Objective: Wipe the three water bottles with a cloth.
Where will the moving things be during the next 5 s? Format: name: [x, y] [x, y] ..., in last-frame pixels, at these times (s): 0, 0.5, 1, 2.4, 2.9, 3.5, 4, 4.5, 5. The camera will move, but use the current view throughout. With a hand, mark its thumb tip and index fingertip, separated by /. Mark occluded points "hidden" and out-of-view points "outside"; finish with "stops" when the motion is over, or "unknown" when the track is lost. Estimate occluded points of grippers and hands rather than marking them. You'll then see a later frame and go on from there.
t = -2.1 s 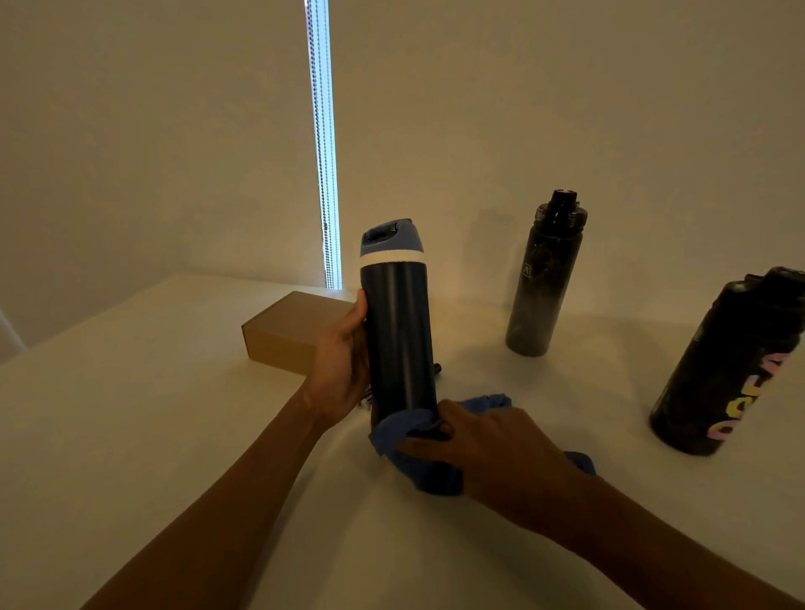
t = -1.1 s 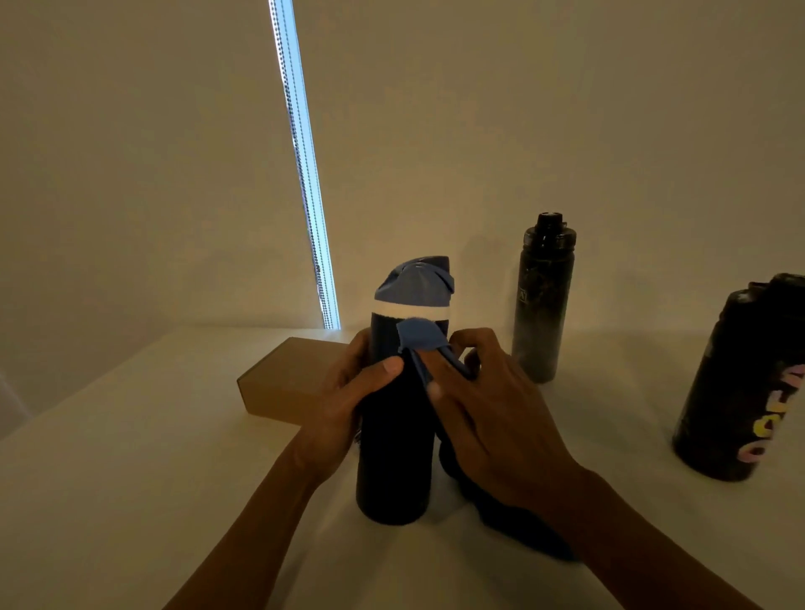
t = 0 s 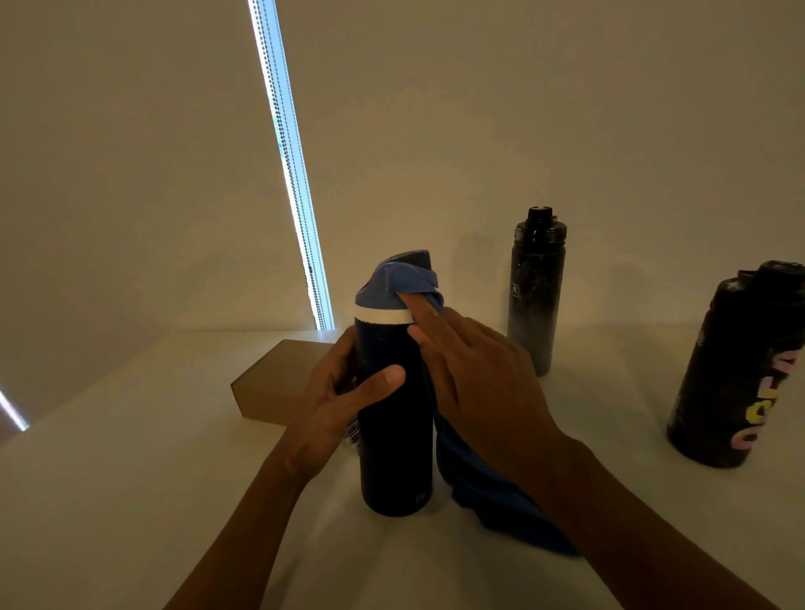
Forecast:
navy water bottle with blue lid and white band: hidden [399, 393] [394, 388] [412, 347] [412, 347] [412, 347] [412, 347] [422, 343] [422, 359]
blue cloth: [478, 480] [467, 469] [474, 460] [468, 425] [457, 409] [462, 403] [476, 423] [485, 410] [492, 416]
right hand: [430, 341]/[411, 298] [446, 376]/[402, 349] [459, 348]/[447, 318] [432, 281]/[436, 252] [512, 217]/[498, 197] [519, 222]/[503, 206] [535, 259]/[524, 233] [495, 234]/[479, 221] [447, 260]/[438, 230]

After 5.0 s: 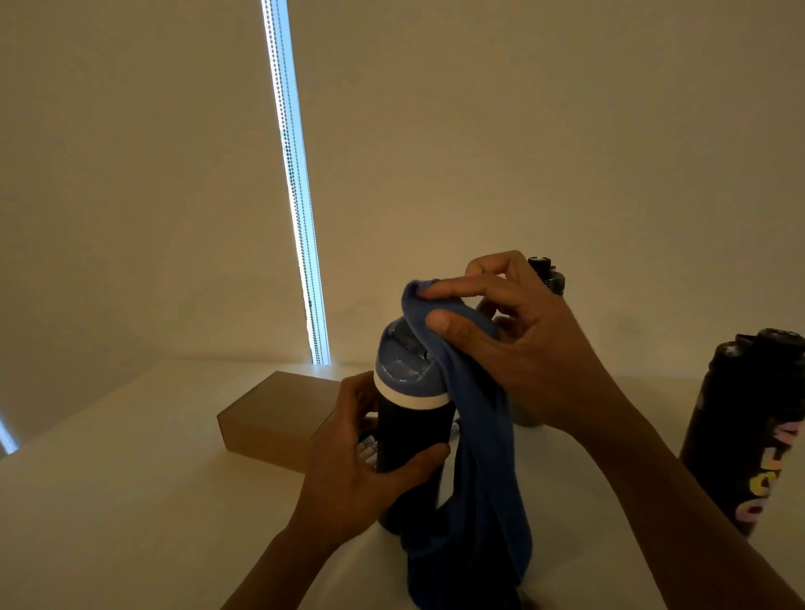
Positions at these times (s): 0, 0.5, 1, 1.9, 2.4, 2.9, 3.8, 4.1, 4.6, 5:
navy water bottle with blue lid and white band: [413, 431] [366, 423] [364, 433] [377, 437] [366, 435] [362, 440] [368, 445] [376, 453] stops
blue cloth: [484, 484] [458, 502] [454, 502] [460, 518] [457, 527] [458, 526] [461, 529] [470, 521] [469, 510] [467, 519]
left hand: [437, 453]/[393, 385] [415, 434]/[356, 355] [416, 454]/[365, 365] [410, 441]/[376, 365] [398, 419]/[364, 356] [381, 415]/[369, 368] [367, 408]/[353, 358] [374, 417]/[357, 360] [374, 413]/[361, 361] [390, 421]/[374, 363]
right hand: [444, 318]/[436, 286] [412, 332]/[411, 281] [440, 338]/[429, 379] [442, 370]/[421, 335] [424, 383]/[404, 360] [444, 366]/[431, 386] [430, 399]/[419, 378] [462, 394]/[438, 357] [469, 362]/[454, 328] [466, 401]/[449, 350]

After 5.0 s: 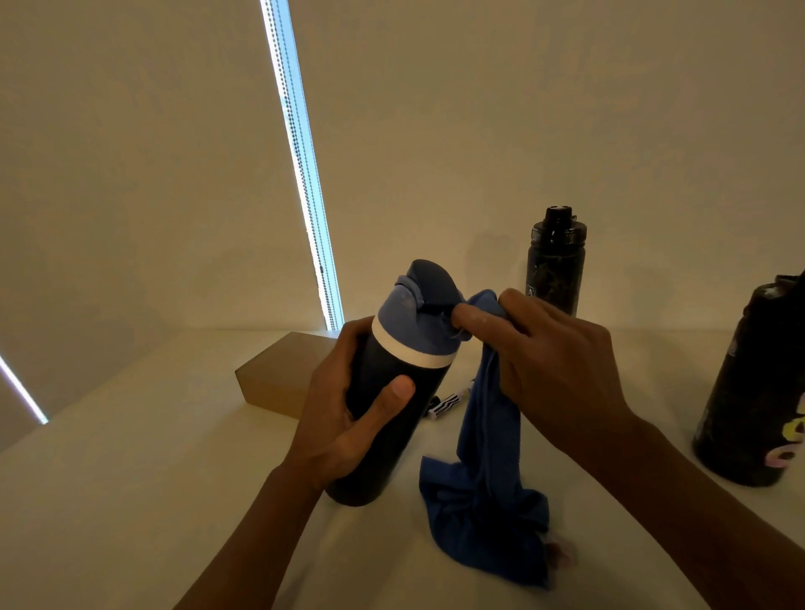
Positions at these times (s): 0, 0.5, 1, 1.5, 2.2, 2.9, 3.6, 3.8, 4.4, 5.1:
navy water bottle with blue lid and white band: [392, 385] [398, 389] [396, 387] [395, 383] [400, 385] [405, 386] [407, 393] [408, 394] [406, 394] [412, 399]
left hand: [407, 372]/[388, 317] [410, 375]/[392, 321] [408, 374]/[386, 322] [408, 372]/[385, 323] [423, 382]/[394, 324] [442, 398]/[404, 325] [434, 404]/[406, 326] [440, 408]/[397, 320] [442, 407]/[395, 318] [430, 391]/[411, 325]
right hand: [483, 353]/[466, 300] [486, 348]/[471, 326] [488, 334]/[479, 323] [479, 343]/[446, 316] [484, 335]/[468, 302] [486, 353]/[473, 295] [475, 359]/[448, 318] [486, 362]/[466, 313] [475, 334]/[440, 306] [490, 311]/[472, 278]

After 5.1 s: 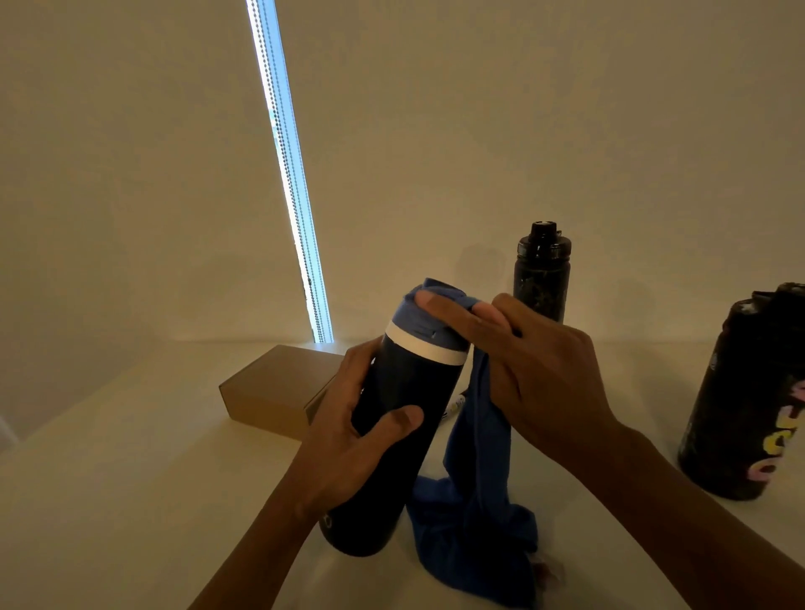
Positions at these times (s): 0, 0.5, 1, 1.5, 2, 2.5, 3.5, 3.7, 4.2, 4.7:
navy water bottle with blue lid and white band: [398, 418] [395, 419] [403, 414] [385, 414] [377, 412] [394, 415] [413, 434] [411, 436] [399, 419] [408, 423]
blue cloth: [477, 485] [486, 482] [484, 482] [489, 486] [484, 497] [485, 495] [494, 482] [495, 482] [485, 484] [486, 489]
left hand: [416, 409]/[397, 342] [429, 422]/[385, 335] [443, 430]/[393, 336] [422, 416]/[364, 326] [420, 403]/[349, 324] [406, 392]/[378, 337] [436, 422]/[392, 340] [440, 426]/[407, 352] [428, 407]/[377, 330] [446, 419]/[383, 331]
right hand: [476, 329]/[458, 295] [487, 330]/[454, 290] [491, 321]/[454, 287] [489, 344]/[464, 300] [465, 359]/[437, 325] [475, 354]/[439, 320] [475, 324]/[447, 280] [488, 324]/[461, 290] [469, 371]/[452, 335] [463, 345]/[433, 313]

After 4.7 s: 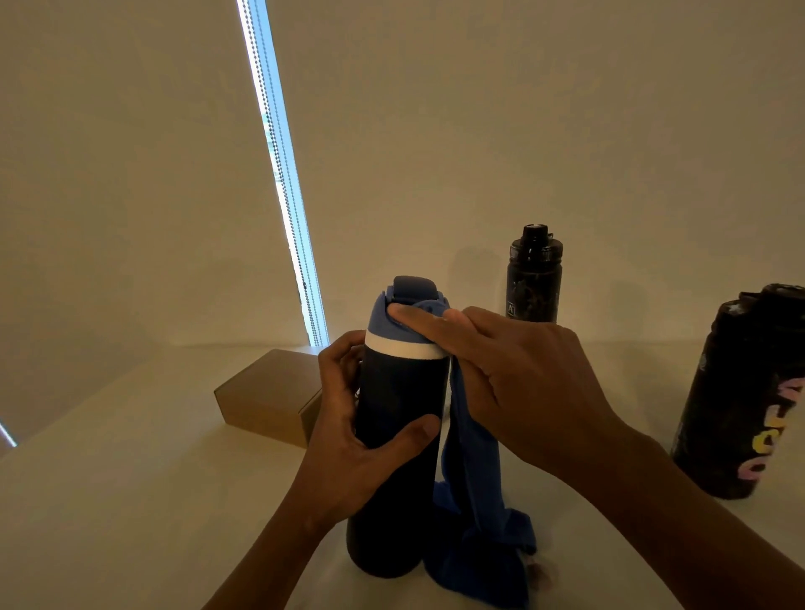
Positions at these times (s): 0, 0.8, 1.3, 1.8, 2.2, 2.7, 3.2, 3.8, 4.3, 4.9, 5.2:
navy water bottle with blue lid and white band: [399, 426] [386, 421] [370, 421] [371, 419] [378, 417] [376, 414] [369, 415] [355, 397] [350, 390] stops
blue cloth: [475, 491] [473, 468] [475, 512] [474, 506] [476, 496] [490, 474] [462, 515] [461, 501] [448, 560] [473, 590] [420, 420]
left hand: [436, 422]/[374, 334] [419, 413]/[364, 333] [405, 393]/[366, 348] [395, 396]/[367, 358] [399, 393]/[373, 357] [399, 385]/[372, 357] [388, 391]/[366, 365] [308, 359]/[338, 365] [307, 358]/[332, 363] [295, 359]/[325, 364] [299, 366]/[325, 366]
right hand: [452, 348]/[423, 316] [488, 299]/[489, 237] [484, 423]/[493, 398] [491, 454]/[552, 482] [529, 395]/[508, 397] [539, 366]/[509, 370] [482, 430]/[460, 440] [478, 434]/[475, 405] [418, 472]/[417, 414] [435, 466]/[432, 466] [404, 464]/[401, 431]

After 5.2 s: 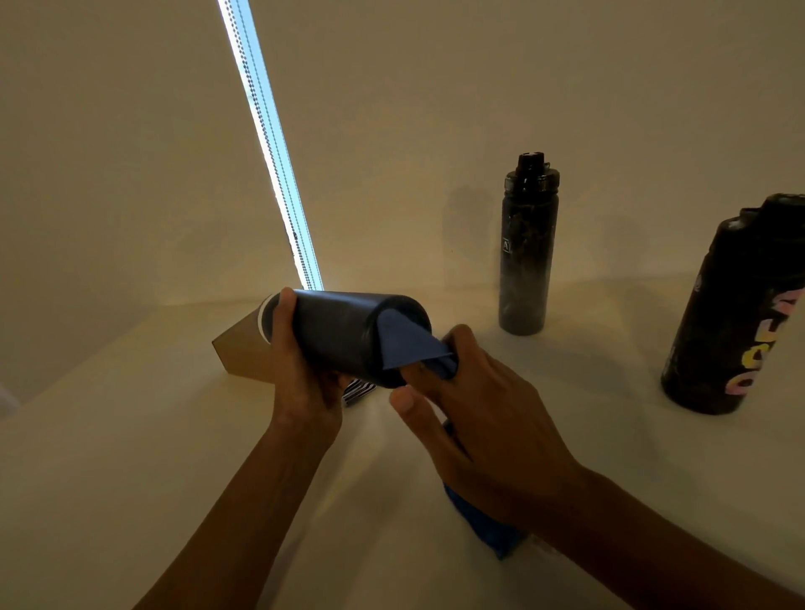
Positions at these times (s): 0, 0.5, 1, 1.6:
blue cloth: [415, 346] [425, 351] [426, 370] [431, 383]
left hand: [293, 305]/[321, 308] [289, 301]/[318, 311] [278, 303]/[316, 304] [275, 296]/[315, 299]
right hand: [400, 385]/[397, 359] [417, 386]/[411, 371] [423, 399]/[429, 393] [431, 399]/[432, 401]

